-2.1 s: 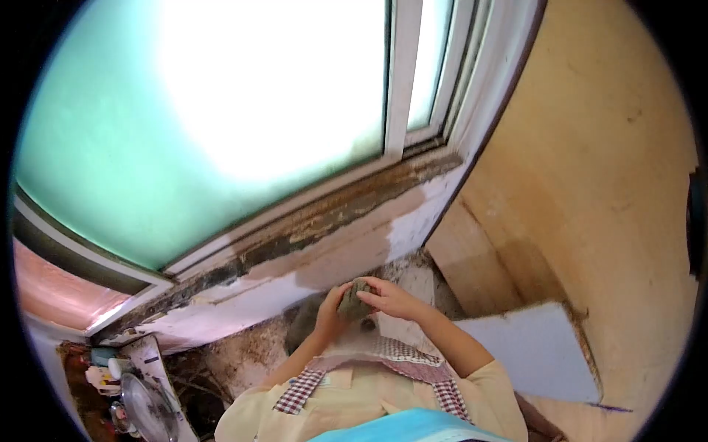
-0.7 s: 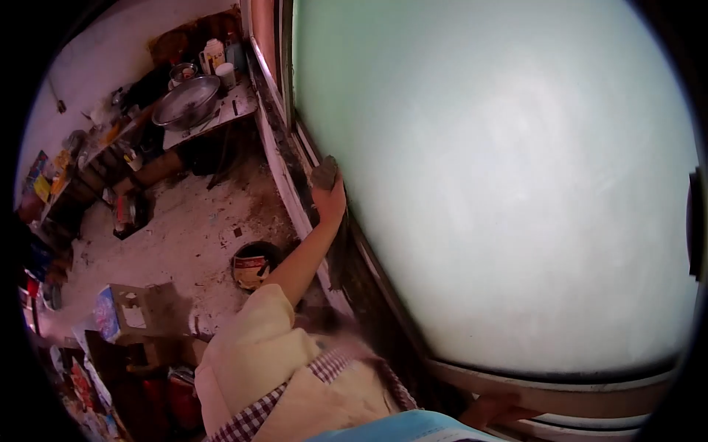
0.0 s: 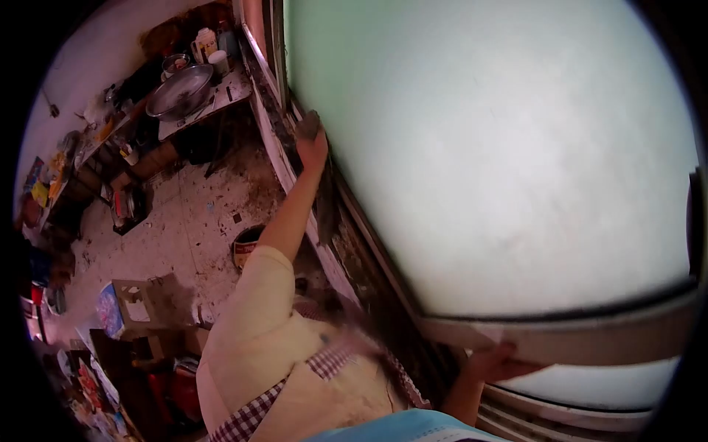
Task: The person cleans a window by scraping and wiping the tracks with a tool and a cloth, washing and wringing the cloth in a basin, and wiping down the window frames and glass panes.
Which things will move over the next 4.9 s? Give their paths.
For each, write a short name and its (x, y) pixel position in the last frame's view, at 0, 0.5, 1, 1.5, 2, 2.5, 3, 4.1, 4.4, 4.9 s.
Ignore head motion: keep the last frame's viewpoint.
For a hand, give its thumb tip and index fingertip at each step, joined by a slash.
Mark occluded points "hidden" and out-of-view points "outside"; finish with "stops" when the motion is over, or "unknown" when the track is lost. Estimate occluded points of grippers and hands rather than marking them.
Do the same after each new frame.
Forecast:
gray-green cleaning cloth: (309, 126) (314, 134) (291, 94) (276, 94) (329, 37) (326, 22) (327, 16) (322, 58) (335, 69) (532, 335)
sliding frosted window sash with latch: (465, 166) (461, 135) (383, 63) (337, 83) (352, 54) (351, 35) (344, 9) (427, 54) stops
left hand: (320, 124)/(315, 115) (326, 133)/(319, 123) (302, 96)/(295, 91) (293, 97)/(283, 84) (366, 54)/(343, 15) (374, 39)/outside (362, 29)/outside (338, 51)/(331, 38) (363, 64)/(354, 43) (546, 340)/(563, 354)
right hand: (506, 345)/(552, 356) (492, 307)/(550, 315) (414, 173)/(477, 167) (359, 94)/(395, 72) (348, 101)/(371, 75) (346, 94)/(364, 72) (341, 77)/(352, 55) (556, 415)/(569, 422) (561, 407)/(569, 425) (539, 350)/(558, 369)

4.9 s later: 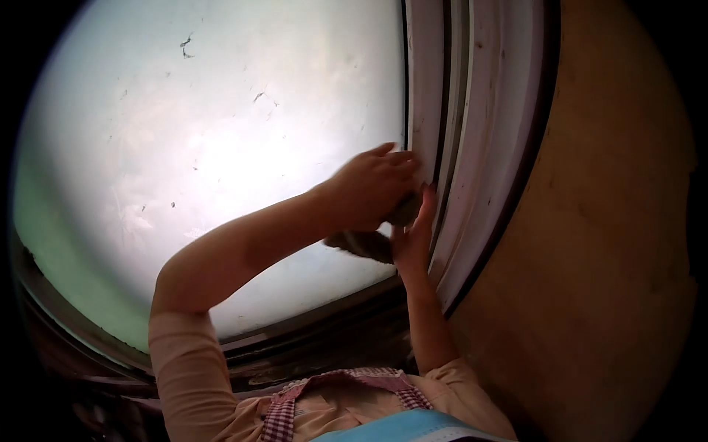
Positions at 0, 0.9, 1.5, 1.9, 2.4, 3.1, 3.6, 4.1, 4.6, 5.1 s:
gray-green cleaning cloth: (382, 227) (400, 258) (410, 262) (376, 292) (306, 340) (337, 328) (445, 256) (469, 238) (460, 244) (467, 240)
sliding frosted window sash with latch: (72, 323) (72, 323) (72, 323) (72, 323) (72, 323) (51, 346) (82, 324) (74, 325) (68, 331) (53, 323)
left hand: (391, 210)/(412, 188) (433, 206)/(445, 192) (447, 224)/(465, 198) (371, 315)/(335, 262) (108, 362)/(87, 371) (101, 341)/(78, 347) (88, 325)/(71, 342) (83, 322)/(67, 340) (84, 326)/(72, 343) (81, 330)/(84, 344)
right hand: (408, 213)/(435, 190) (410, 231)/(434, 216) (426, 238)/(440, 234) (369, 322)/(387, 278) (308, 336)/(292, 324) (326, 336)/(338, 299) (457, 243)/(484, 228) (467, 232)/(497, 226) (467, 235)/(496, 231) (466, 235)/(487, 225)

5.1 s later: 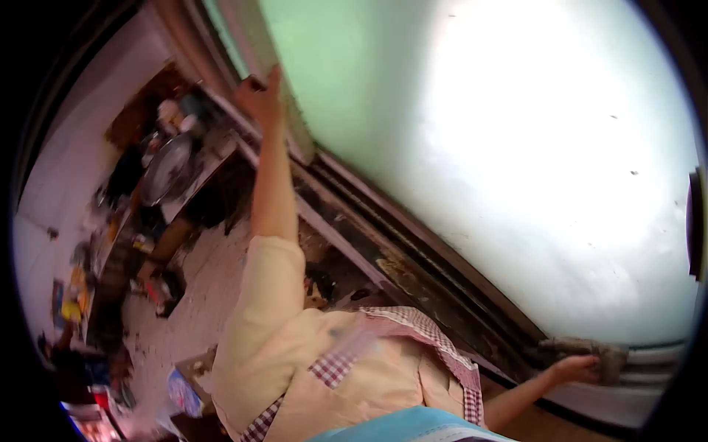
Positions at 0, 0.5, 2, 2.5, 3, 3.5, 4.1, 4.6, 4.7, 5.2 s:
gray-green cleaning cloth: (590, 357) (590, 357) (578, 355) (587, 359) (503, 330) (328, 274) (214, 240) (190, 203) (189, 204) (182, 205)
sliding frosted window sash with latch: (246, 44) (269, 70) stops
thin metal scraping tool: hidden hidden hidden hidden (193, 183) (193, 183) (193, 183) (191, 182) (190, 183) (233, 214)
left hand: (277, 70)/(266, 82) (626, 328)/(636, 328) (618, 366)/(633, 366) (544, 396)/(568, 386) (419, 336)/(442, 295) (323, 286)/(331, 258) (214, 226)/(213, 224) (198, 189)/(195, 185) (197, 189)/(195, 186) (190, 190)/(191, 186)
right hand: (595, 355)/(602, 367) (590, 362)/(601, 360) (583, 359)/(591, 363) (572, 366)/(585, 359) (521, 335)/(531, 315) (338, 290)/(340, 287) (274, 269)/(275, 266) (215, 252)/(218, 249) (211, 248)/(214, 246) (214, 262)/(217, 256)

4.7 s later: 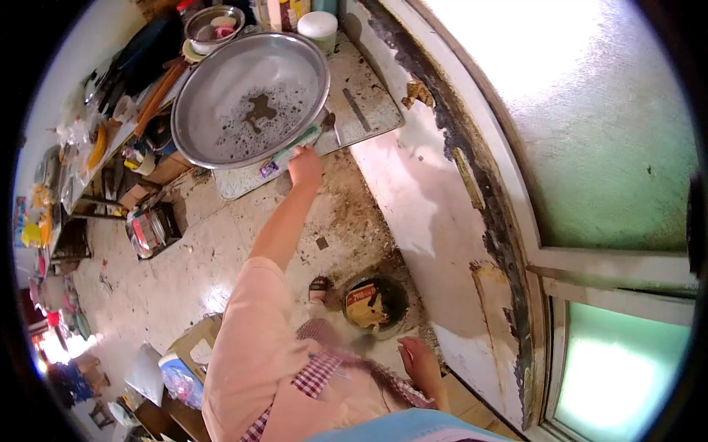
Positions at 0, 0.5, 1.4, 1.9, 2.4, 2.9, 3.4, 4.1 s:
gray-green cleaning cloth: (284, 183) (285, 198) (494, 431) (520, 409) (537, 419) (572, 406) stops
thin metal scraping tool: (303, 150) (442, 305) (549, 431) (558, 425) stops
left hand: (308, 163)/(305, 153) (314, 178)/(315, 168) (505, 427)/(514, 418) (527, 406)/(534, 399) (545, 420)/(551, 418) (566, 422)/(567, 421) stops
right hand: (402, 349)/(402, 342) (414, 374)/(415, 364) (541, 433)/(543, 428) (557, 425)/(554, 423) (555, 423)/(553, 422) (558, 423)/(556, 421) (558, 428)/(558, 424) (559, 425)/(554, 427)

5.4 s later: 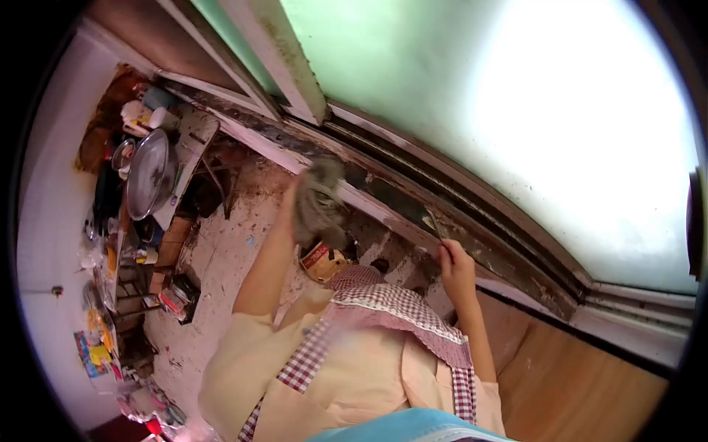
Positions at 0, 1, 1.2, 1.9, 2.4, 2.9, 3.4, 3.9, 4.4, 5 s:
gray-green cleaning cloth: (320, 201) (517, 293) (569, 297) (563, 286) (390, 155) (465, 187) (295, 28) (284, 21) outside (262, 49)
thin metal scraping tool: (436, 227) (425, 232) (402, 224) (377, 229) (300, 234) (254, 231) (231, 248) (222, 251) (228, 243) (223, 263)
left hand: (306, 172)/(326, 180) (440, 257)/(444, 235) (421, 248)/(422, 231) (387, 248)/(389, 239) (318, 244)/(319, 234) (270, 239)/(273, 233) (247, 253)/(250, 246) (236, 247)/(240, 242) (242, 249)/(246, 243) (236, 266)/(240, 260)
right hand: (443, 250)/(441, 246) (517, 301)/(541, 288) (569, 292)/(585, 296) (553, 277)/(563, 278) (358, 154)/(345, 135) (476, 198)/(465, 180) (282, 45)/(309, 23) (270, 34)/(291, 7) outside (274, 79)/(255, 66)

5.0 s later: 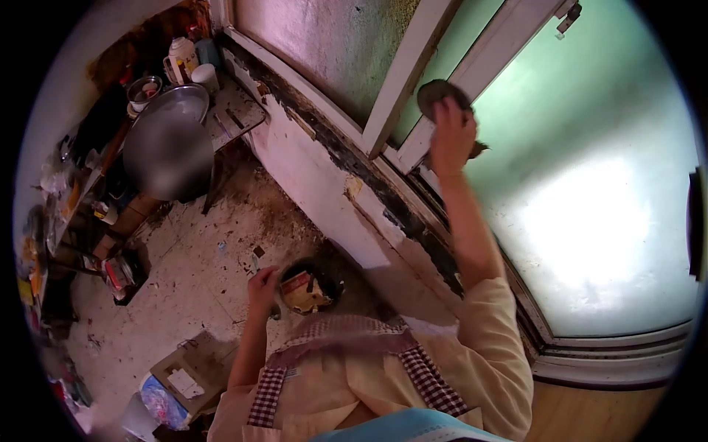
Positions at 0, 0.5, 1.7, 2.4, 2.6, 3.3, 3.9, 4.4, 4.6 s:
gray-green cleaning cloth: (445, 103) (410, 191) (499, 301) (521, 327) (541, 358) (594, 366) (661, 354) (597, 351) (578, 351)
thin metal scraping tool: (256, 264) (271, 268) (364, 262) (445, 303) (474, 314) (470, 309) (464, 295) (459, 296) (444, 286)
left hand: (273, 273)/(276, 268) (286, 276)/(290, 273) (370, 275)/(371, 272) (441, 322)/(440, 318) (468, 332)/(467, 328) (464, 327)/(464, 324) (462, 314)/(462, 310) (459, 313)/(458, 309) (446, 306)/(445, 301)
right hand: (437, 130)/(431, 110) (407, 207)/(402, 192) (498, 309)/(497, 302) (513, 327)/(521, 327) (552, 359)/(554, 361) (594, 364)/(601, 374) unknown

